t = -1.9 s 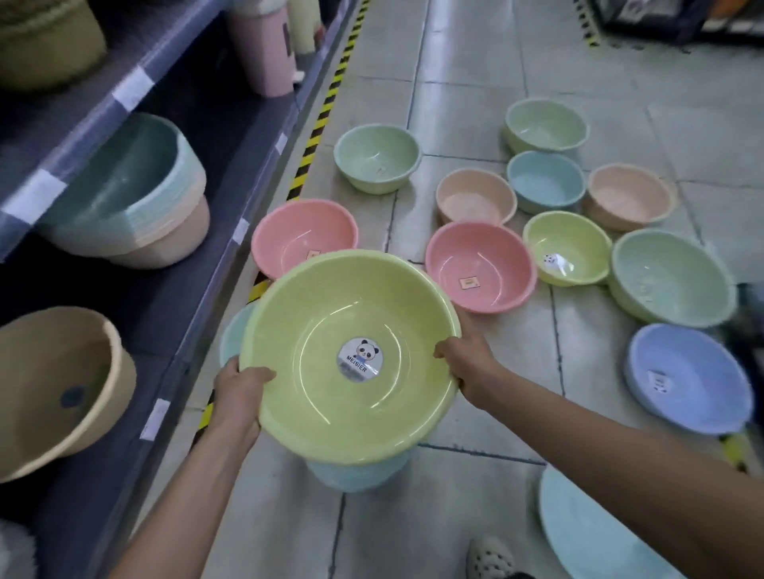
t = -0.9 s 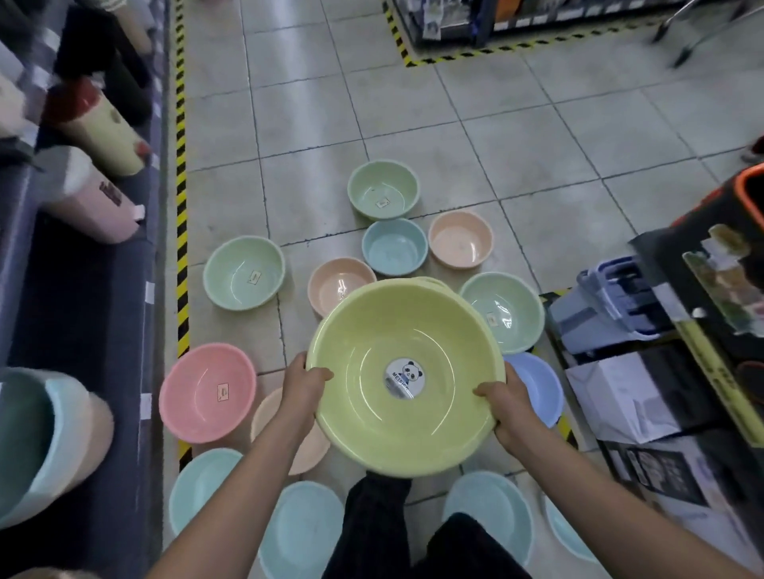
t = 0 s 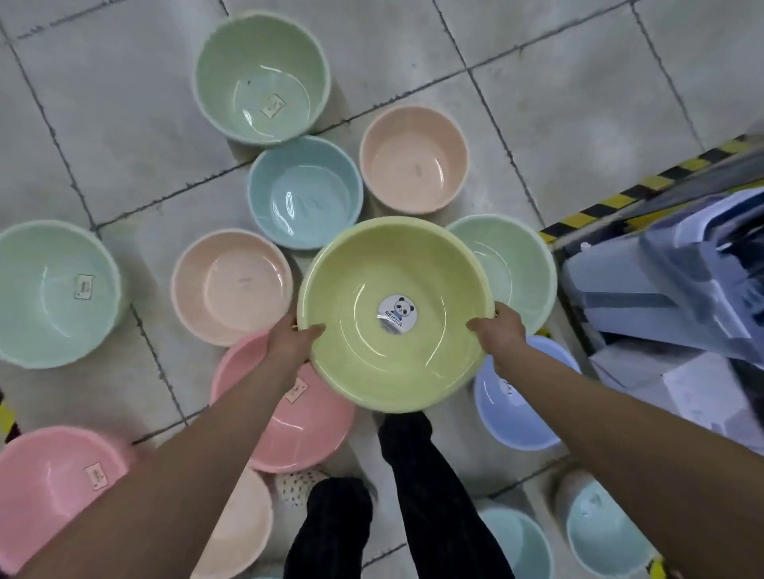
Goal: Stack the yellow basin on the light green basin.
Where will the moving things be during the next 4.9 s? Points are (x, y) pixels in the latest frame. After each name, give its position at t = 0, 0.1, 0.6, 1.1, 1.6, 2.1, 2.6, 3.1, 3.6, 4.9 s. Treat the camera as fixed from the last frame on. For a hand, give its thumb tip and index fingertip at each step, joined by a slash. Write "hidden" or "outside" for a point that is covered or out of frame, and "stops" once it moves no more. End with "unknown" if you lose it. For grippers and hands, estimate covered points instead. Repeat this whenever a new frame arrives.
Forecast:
yellow basin with panda sticker: (395, 314) (391, 303) (365, 304) (360, 304) (419, 341) (550, 415) (531, 406) (527, 430) outside outside
left hand: (324, 328)/(312, 317) (327, 315)/(319, 307) (314, 307)/(309, 304) (309, 310)/(306, 292) (359, 338)/(360, 319) (502, 396)/(499, 383) (489, 395)/(493, 389) (477, 413)/(483, 399) outside unknown
right hand: (469, 324)/(474, 313) (456, 313)/(458, 305) (414, 313)/(419, 311) (408, 318)/(415, 304) (484, 377)/(496, 360) (594, 469)/(603, 459) (562, 453)/(570, 446) (572, 487)/(583, 471) outside unknown

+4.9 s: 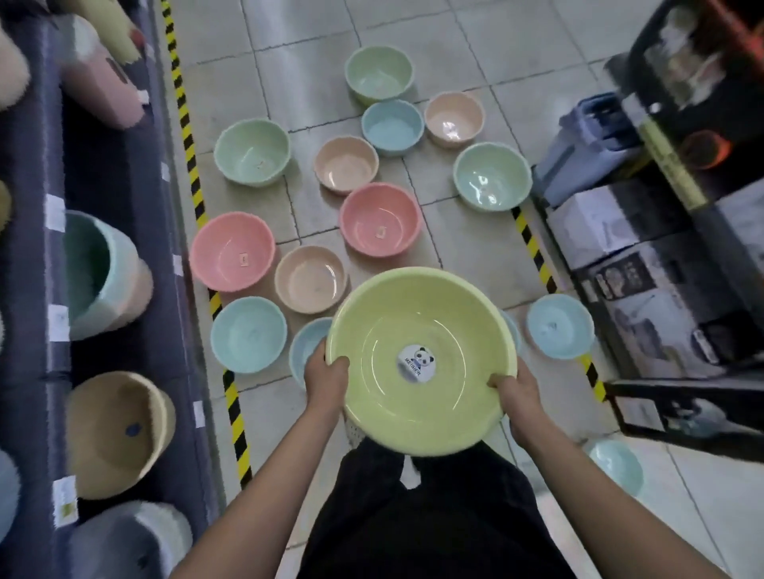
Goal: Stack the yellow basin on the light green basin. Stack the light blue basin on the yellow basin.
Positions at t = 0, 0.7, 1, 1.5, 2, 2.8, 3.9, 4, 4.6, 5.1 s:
yellow basin with panda sticker: (420, 361) (533, 475) (514, 458) (507, 454) (503, 444) (503, 444) hidden hidden hidden hidden
light blue basin with elephant print: (513, 331) (513, 331) (513, 331) (513, 331) (513, 331) (438, 324) (327, 359) (326, 358) (246, 345) (235, 332)
left hand: (346, 366)/(353, 345) (495, 438)/(488, 427) (483, 433)/(480, 425) (481, 429)/(474, 424) (464, 351)/(460, 354) (405, 331)/(405, 319) (306, 386)/(300, 379) (304, 385)/(299, 381) (220, 379)/(215, 383) (211, 361)/(209, 360)
right hand: (493, 384)/(494, 352) (580, 523)/(585, 505) (546, 496)/(550, 487) (533, 489)/(536, 480) (532, 399)/(536, 398) (463, 347)/(466, 345) (357, 351)/(357, 338) (357, 349)/(356, 337) (282, 320)/(279, 308) (267, 313)/(265, 302)

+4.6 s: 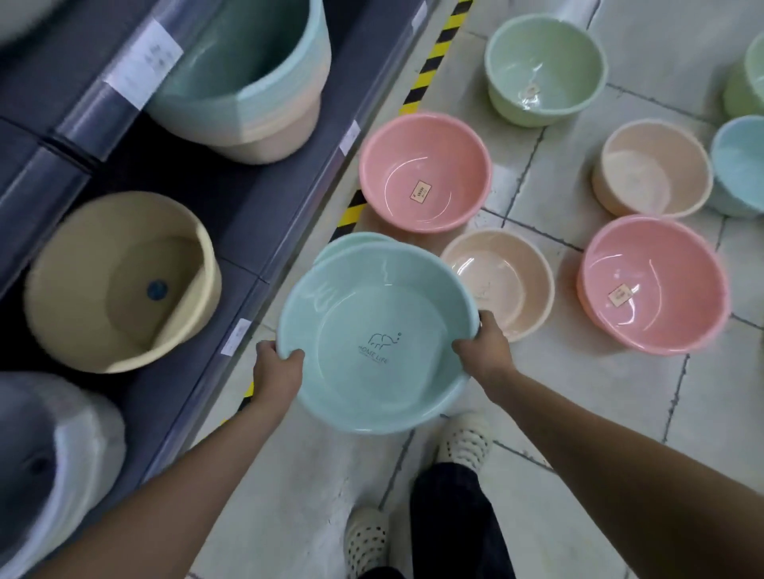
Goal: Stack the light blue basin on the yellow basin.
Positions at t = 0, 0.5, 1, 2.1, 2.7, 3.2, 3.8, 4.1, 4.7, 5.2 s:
light blue basin with elephant print: (377, 335) (361, 287) (364, 295) (496, 281) (547, 261) outside outside outside (670, 154) (670, 140)
left hand: (300, 352)/(288, 348) (302, 295)/(300, 292) (314, 302)/(310, 299) (445, 263)/(441, 259) (498, 220)/(500, 217) outside outside outside (628, 130)/(617, 129) (630, 115)/(625, 115)
right hand: (462, 344)/(467, 317) (421, 294)/(426, 274) (411, 308)/(420, 293) (537, 315)/(548, 303) (593, 312)/(602, 301) outside outside outside (719, 183)/(714, 186) (718, 166)/(706, 169)

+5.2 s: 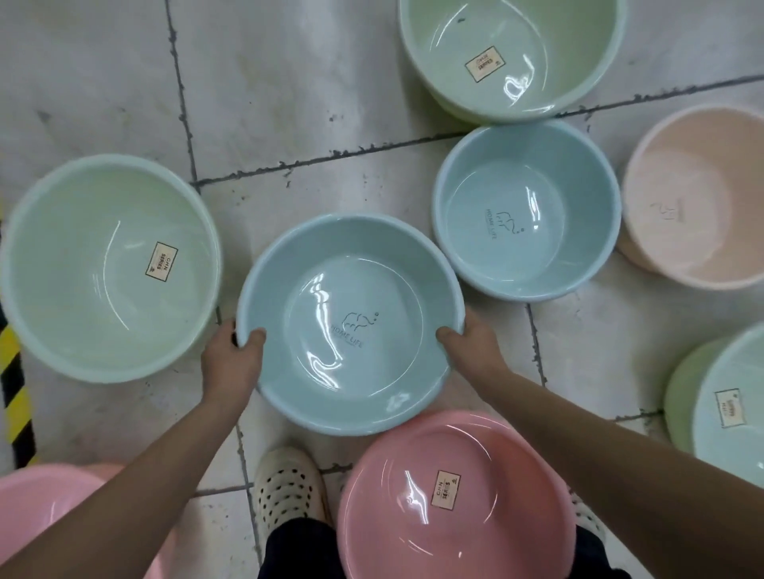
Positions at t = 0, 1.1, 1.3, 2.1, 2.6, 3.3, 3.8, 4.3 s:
light blue basin with elephant print: (350, 322) (504, 268) (502, 268) outside (731, 199) outside outside outside
beige basin: (701, 197) (701, 197) (701, 197) (641, 244) (607, 271) hidden hidden hidden
left hand: (261, 330)/(259, 321) (420, 264)/(421, 255) (420, 263)/(419, 256) (732, 118)/(733, 119) (654, 161)/(653, 160) outside outside outside
right hand: (442, 332)/(437, 314) (582, 303)/(581, 282) (580, 301)/(582, 280) outside outside outside outside outside

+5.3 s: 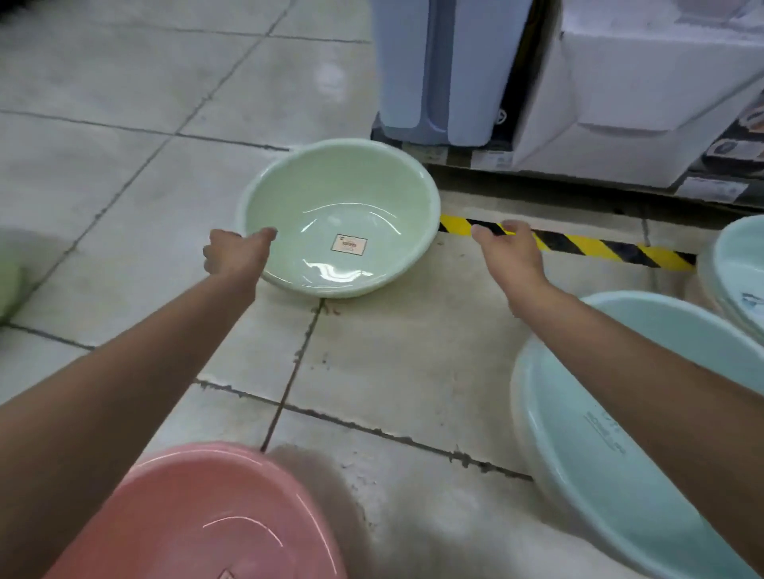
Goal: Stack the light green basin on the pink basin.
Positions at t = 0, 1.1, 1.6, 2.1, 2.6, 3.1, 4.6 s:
light green basin with label: (338, 217) outside outside outside hidden hidden outside
left hand: (274, 225)/(246, 244) outside outside outside unknown
right hand: (477, 222)/(493, 224) (2, 436)/outside (259, 532)/(222, 510) outside/(273, 563) unknown

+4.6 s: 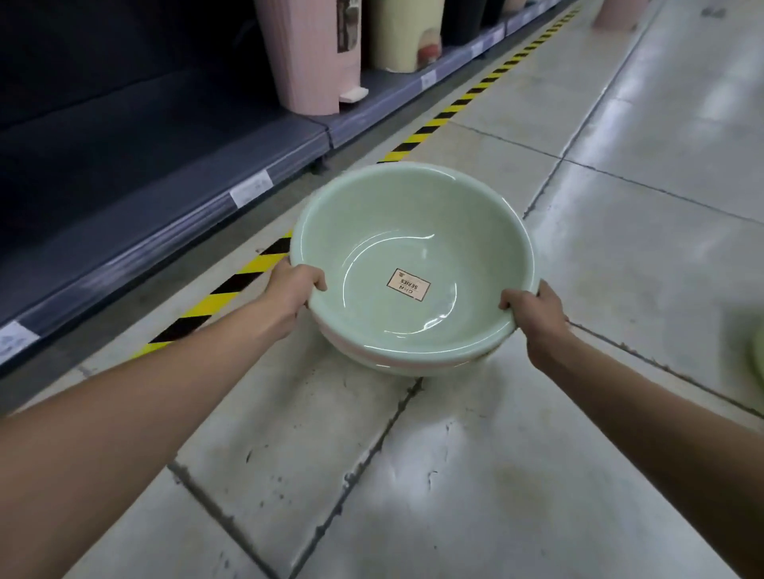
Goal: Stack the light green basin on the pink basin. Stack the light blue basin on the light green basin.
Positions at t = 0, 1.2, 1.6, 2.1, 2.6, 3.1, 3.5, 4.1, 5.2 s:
light green basin with label: (413, 263) outside outside outside outside outside hidden hidden hidden
left hand: (324, 286)/(325, 263) (680, 339)/(685, 287) outside outside outside outside outside outside unknown
right hand: (504, 305)/(507, 287) outside outside outside outside outside unknown

